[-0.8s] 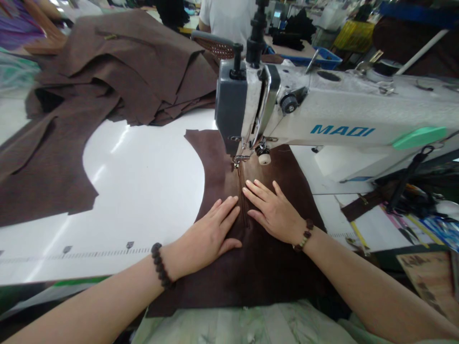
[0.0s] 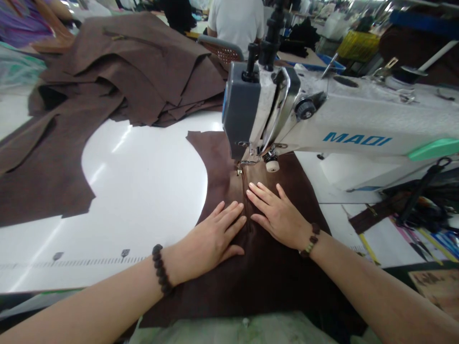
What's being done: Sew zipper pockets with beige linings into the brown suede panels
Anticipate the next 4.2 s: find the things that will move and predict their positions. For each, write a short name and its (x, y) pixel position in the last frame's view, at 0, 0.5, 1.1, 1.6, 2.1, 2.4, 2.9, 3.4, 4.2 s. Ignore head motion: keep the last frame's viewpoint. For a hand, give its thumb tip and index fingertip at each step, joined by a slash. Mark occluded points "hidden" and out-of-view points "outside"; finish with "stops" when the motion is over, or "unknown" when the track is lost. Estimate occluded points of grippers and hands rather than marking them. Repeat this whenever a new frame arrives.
brown suede panel with zipper: (250, 234) (248, 217) (247, 209) (247, 206) (247, 200) (246, 187) (244, 179) (246, 176) (245, 171)
left hand: (242, 250)/(246, 219) (241, 232)/(244, 207) (239, 228)/(243, 207) (240, 236)/(243, 207) (241, 231)/(244, 203) (240, 219)/(244, 195) (239, 206)/(244, 188) (238, 205)/(243, 189) (237, 194)/(242, 181)
right hand: (254, 214)/(246, 194) (252, 200)/(245, 182) (251, 202)/(245, 187) (251, 212)/(244, 193) (251, 209)/(244, 190) (250, 201)/(243, 183) (251, 191)/(246, 175) (251, 193)/(245, 179) (249, 186)/(245, 173)

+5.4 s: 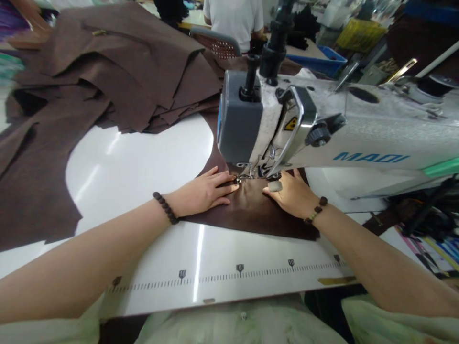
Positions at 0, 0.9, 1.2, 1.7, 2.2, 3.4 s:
brown suede panel with zipper: (250, 180) (275, 219) (272, 221) (272, 222) (271, 220) (269, 217)
left hand: (229, 200)/(236, 187) (245, 215)/(237, 192) (244, 215)/(236, 190) (243, 216)/(236, 190) (244, 211)/(235, 188) (244, 206)/(237, 184)
right hand: (264, 190)/(267, 179) (250, 200)/(244, 186) (251, 199)/(243, 185) (250, 199)/(243, 184) (249, 196)/(243, 183) (248, 191)/(242, 182)

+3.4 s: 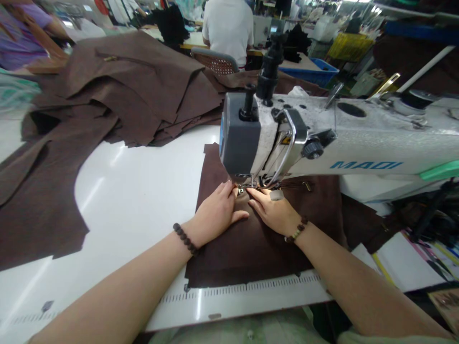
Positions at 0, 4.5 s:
left hand: (247, 215)/(239, 193) outside
right hand: (250, 199)/(245, 190) outside

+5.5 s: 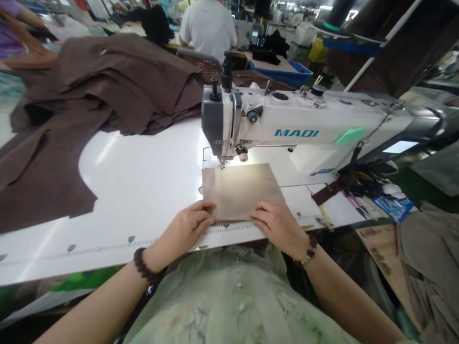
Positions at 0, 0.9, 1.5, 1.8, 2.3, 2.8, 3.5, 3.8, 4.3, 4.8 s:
beige pocket lining: (242, 191) (241, 190) (255, 212) (254, 212) (249, 202) (246, 202) (248, 201) (246, 198) (252, 198) (247, 201)
brown zipper with brass pull: (327, 193) (327, 193) (327, 193) (327, 193) (327, 193) (327, 193) (326, 194) (324, 195) (227, 202) (227, 207)
left hand: (213, 216)/(212, 225) (203, 208)/(200, 215) (216, 187)/(224, 183) (216, 187)/(223, 180) (217, 187)/(224, 184) (222, 255)/(234, 254) (222, 242)/(231, 228) (220, 240)/(232, 227) (225, 233)/(228, 230) (224, 235)/(228, 235)
right hand: (255, 219)/(251, 220) (245, 203)/(250, 207) (235, 205)/(222, 195) (233, 203)/(223, 187) (229, 193)/(223, 176) (230, 203)/(219, 191) (328, 200)/(318, 194) (332, 195)/(325, 196) (237, 213)/(231, 214) (231, 208)/(218, 211)

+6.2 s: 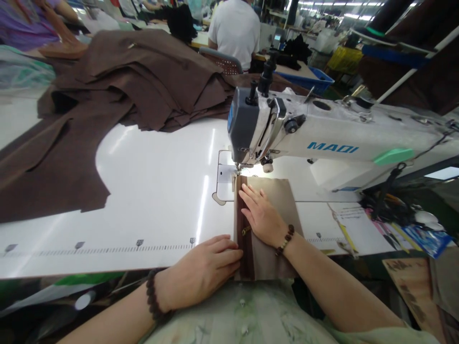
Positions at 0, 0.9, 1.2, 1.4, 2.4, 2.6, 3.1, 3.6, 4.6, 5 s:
beige pocket lining: (267, 227) (271, 228) (271, 223) (270, 220) stops
brown zipper with brass pull: (245, 229) (247, 231) (248, 225) stops
left hand: (239, 271)/(240, 274) (240, 203)/(242, 192) (240, 199)/(242, 187) (240, 198)/(242, 185) (252, 266)/(258, 263) (250, 265)/(257, 261) (249, 268)/(256, 263) (248, 267)/(255, 263) (249, 269)/(255, 267) (164, 207)/(166, 203)

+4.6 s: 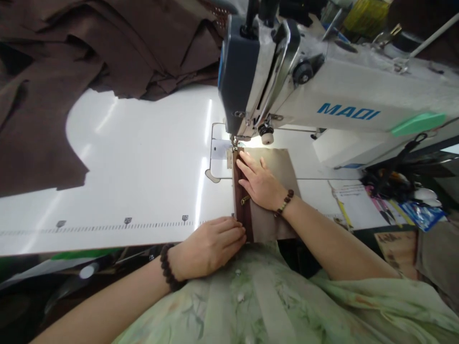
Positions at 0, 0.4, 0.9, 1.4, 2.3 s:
beige pocket lining: (266, 194) (268, 195) (270, 185) (268, 180) hidden
brown suede panel with pocket slit: (36, 141) (36, 141) outside outside (165, 181)
left hand: (243, 245)/(250, 242) (147, 183)/(149, 179) (62, 150)/(57, 155) (24, 160)/(58, 157) (208, 248)/(221, 204)

